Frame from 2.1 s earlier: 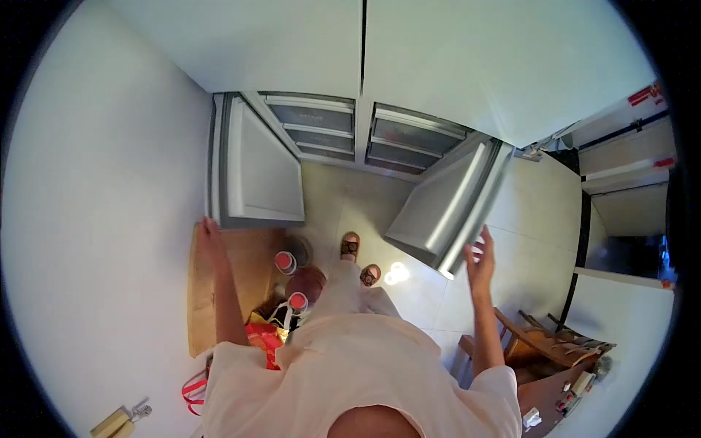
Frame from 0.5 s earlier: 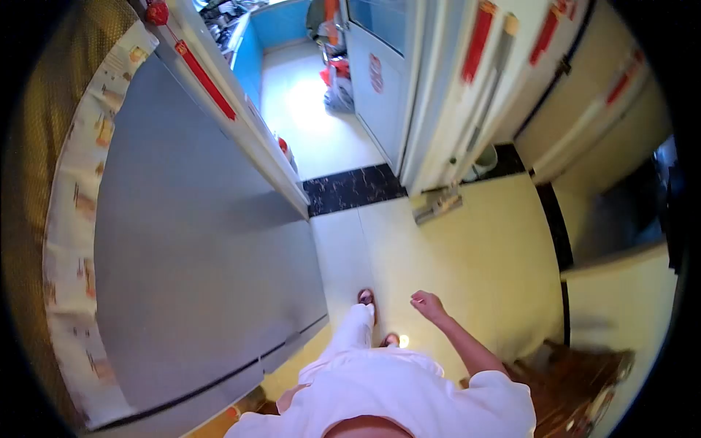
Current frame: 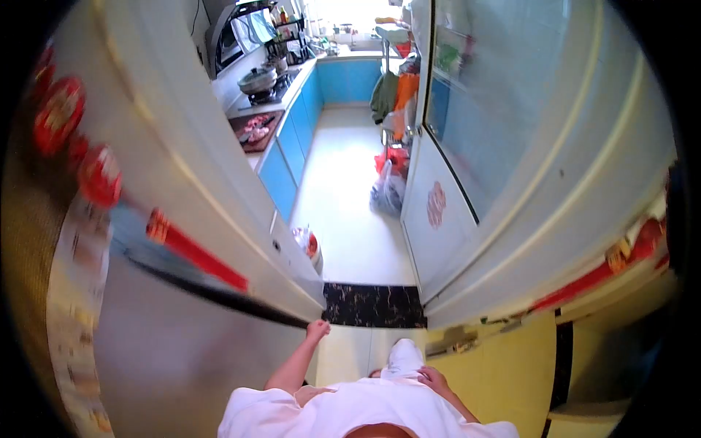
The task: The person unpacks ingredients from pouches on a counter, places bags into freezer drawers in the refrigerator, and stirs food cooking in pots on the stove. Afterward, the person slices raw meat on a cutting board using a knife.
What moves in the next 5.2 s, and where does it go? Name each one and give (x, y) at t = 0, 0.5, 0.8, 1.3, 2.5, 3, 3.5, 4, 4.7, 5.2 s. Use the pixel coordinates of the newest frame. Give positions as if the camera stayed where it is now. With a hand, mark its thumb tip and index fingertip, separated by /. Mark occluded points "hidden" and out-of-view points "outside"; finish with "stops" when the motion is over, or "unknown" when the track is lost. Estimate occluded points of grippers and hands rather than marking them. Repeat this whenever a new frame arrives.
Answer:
long metal ladle: hidden hidden hidden hidden (335, 43) (335, 43) (335, 43) (336, 42) (284, 46) (279, 54)
left hand: (328, 331)/(329, 336) (330, 257)/(331, 260) (310, 219)/(312, 222) (308, 127)/(308, 132) (274, 56)/(274, 54) (259, 56)/(259, 57) stops
right hand: (417, 384)/(417, 378) (402, 209)/(403, 210) (369, 162)/(370, 164) (358, 127)/(359, 130) (327, 71)/(326, 72) (326, 61)/(325, 61) (346, 45)/(348, 44) (346, 46)/(347, 46) (304, 43)/(300, 43) (288, 50)/(285, 50)

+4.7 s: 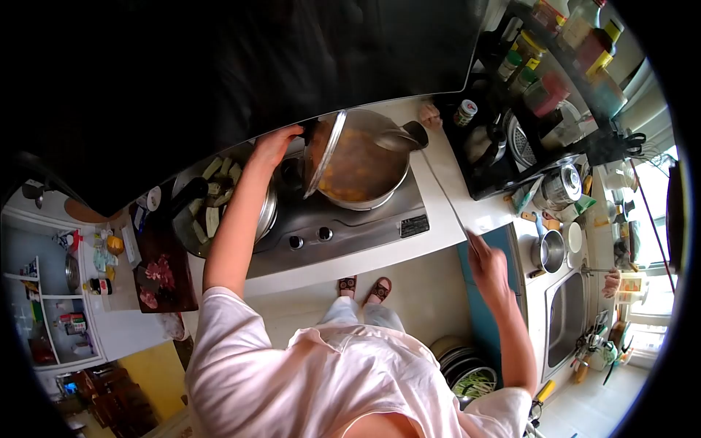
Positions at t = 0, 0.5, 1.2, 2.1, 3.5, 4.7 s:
glass pot lid with black handle: (323, 152) (326, 156) (330, 154) (325, 149) (334, 144) (353, 149)
long metal ladle: (422, 159) (386, 153) (393, 161) (367, 189) (396, 182) (517, 215)
left hand: (297, 128)/(296, 120) (296, 127)/(294, 116) (283, 111)/(283, 102) (295, 119)/(291, 104) (306, 131)/(312, 119) (357, 138)/(363, 134)
right hand: (473, 252)/(469, 232) (418, 183)/(416, 171) (420, 181)/(417, 172) (399, 203)/(396, 210) (409, 200)/(413, 205) (519, 295)/(513, 286)

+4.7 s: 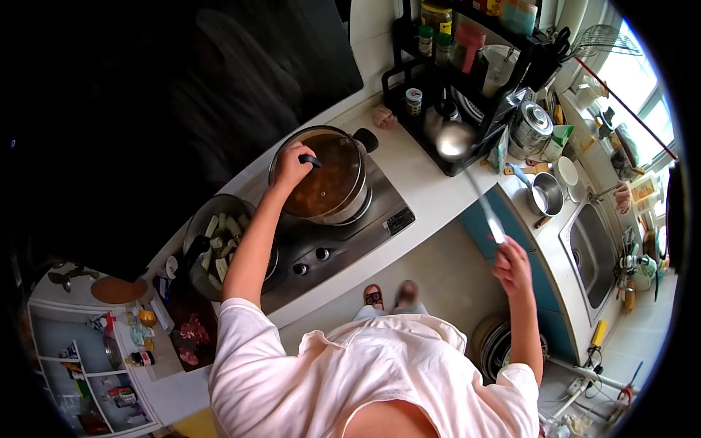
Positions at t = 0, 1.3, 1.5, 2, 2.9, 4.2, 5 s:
long metal ladle: (468, 170) (570, 181) (570, 179) (570, 179) (570, 179) hidden hidden
cleaver with black handle: hidden hidden hidden hidden (164, 353) (146, 342) (142, 343)
left hand: (307, 162)/(311, 156) (318, 166)/(324, 159) (310, 172)/(315, 148) (284, 293)/(287, 281) (259, 345)/(254, 338) (180, 346)/(173, 344) (174, 343)/(173, 339)
right hand: (505, 244)/(495, 237) (574, 198)/(570, 198) (572, 202)/(570, 194) (567, 208)/(565, 212) (459, 281)/(454, 285) (184, 346)/(183, 339) (183, 356)/(185, 354)

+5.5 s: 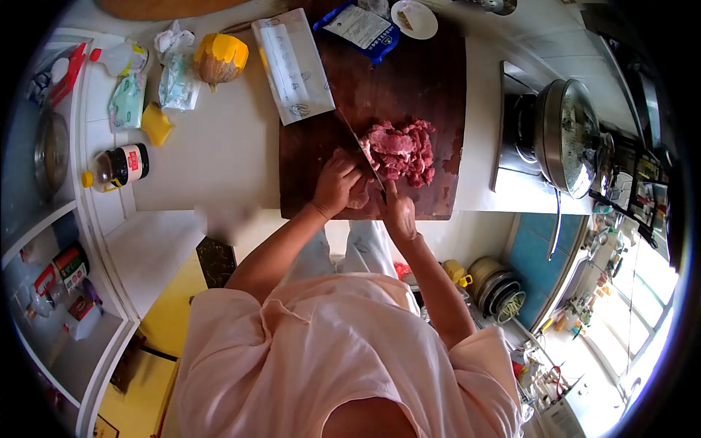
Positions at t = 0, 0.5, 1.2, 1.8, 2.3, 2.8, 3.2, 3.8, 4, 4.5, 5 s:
cleaver with black handle: (360, 148) (380, 167) (384, 162) (384, 160) (368, 170) (376, 177) (346, 155) (365, 178) (335, 147) (364, 175) (355, 166)
flat pack of plastic bags: (292, 66) (292, 64) (180, 8) (196, 30) stops
left hand: (363, 180)/(366, 167) (298, 101)/(268, 83) (192, 18)/(187, 21) (358, 180)/(358, 165) (365, 177)/(366, 164) (360, 178)/(362, 165) (360, 179)/(361, 166) (361, 179)/(360, 167) (360, 180)/(359, 166) (357, 179)/(357, 166) (356, 181)/(354, 168)
right hand: (379, 195)/(387, 191) (398, 211)/(405, 208) (400, 209)/(406, 204) (401, 207)/(405, 205) (395, 212)/(398, 208) (403, 209)/(406, 207) (385, 192)/(390, 191) (406, 215)/(409, 215) (382, 191)/(385, 187) (406, 213)/(409, 212) (392, 197)/(396, 194)

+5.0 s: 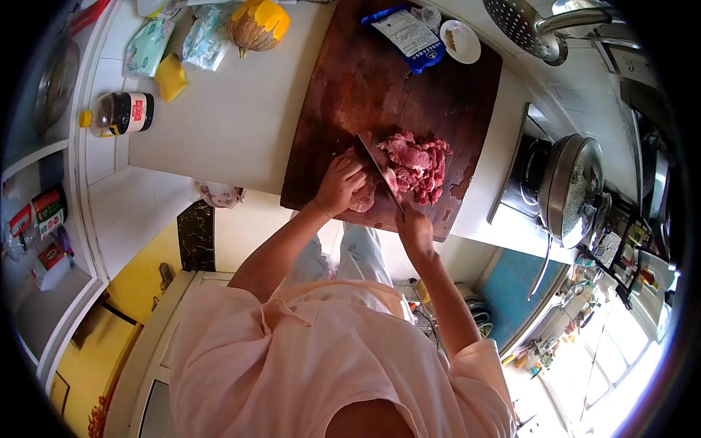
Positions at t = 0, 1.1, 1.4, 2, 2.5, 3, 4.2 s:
cleaver with black handle: (380, 172) (378, 179) (361, 153) (378, 180) (407, 223) (391, 196) (389, 185)
chunk of raw meat: (361, 188) (359, 189) (360, 189) (344, 182) (344, 182) (352, 188) (362, 167)
left hand: (367, 186)/(368, 172) (366, 188)/(365, 173) (366, 186)/(365, 170) (401, 230)/(412, 217) (409, 147)/(414, 140) (355, 194)/(366, 182) (373, 181)/(383, 166)
right hand: (398, 209)/(402, 207) (394, 215)/(397, 214) (388, 206)/(391, 202) (421, 224)/(431, 214) (435, 253)/(440, 245) (413, 233)/(418, 227) (408, 224)/(411, 220)

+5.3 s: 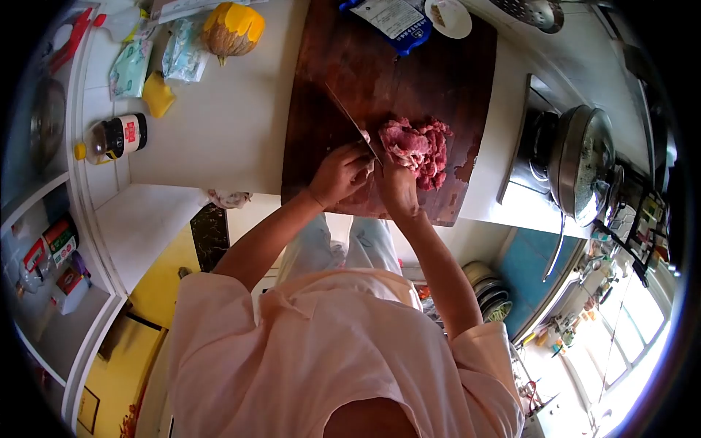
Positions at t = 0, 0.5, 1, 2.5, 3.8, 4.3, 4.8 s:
cleaver with black handle: (354, 123) (383, 169) (390, 181) (391, 171) (408, 161) (339, 126) (402, 160)
chunk of raw meat: (361, 158) (360, 162) (363, 164) (358, 163) (358, 171) (358, 177) (373, 170)
left hand: (367, 170)/(372, 161) (365, 169)/(368, 159) (361, 173)/(366, 163) (361, 175)/(362, 165) (358, 187)/(367, 163) (365, 185)/(374, 165) (375, 186)/(389, 165)
right hand: (380, 171)/(383, 162) (400, 208)/(401, 202) (412, 223)/(413, 218) (407, 212)/(409, 210) (424, 203)/(427, 203) (375, 172)/(379, 171) (423, 203)/(426, 201)

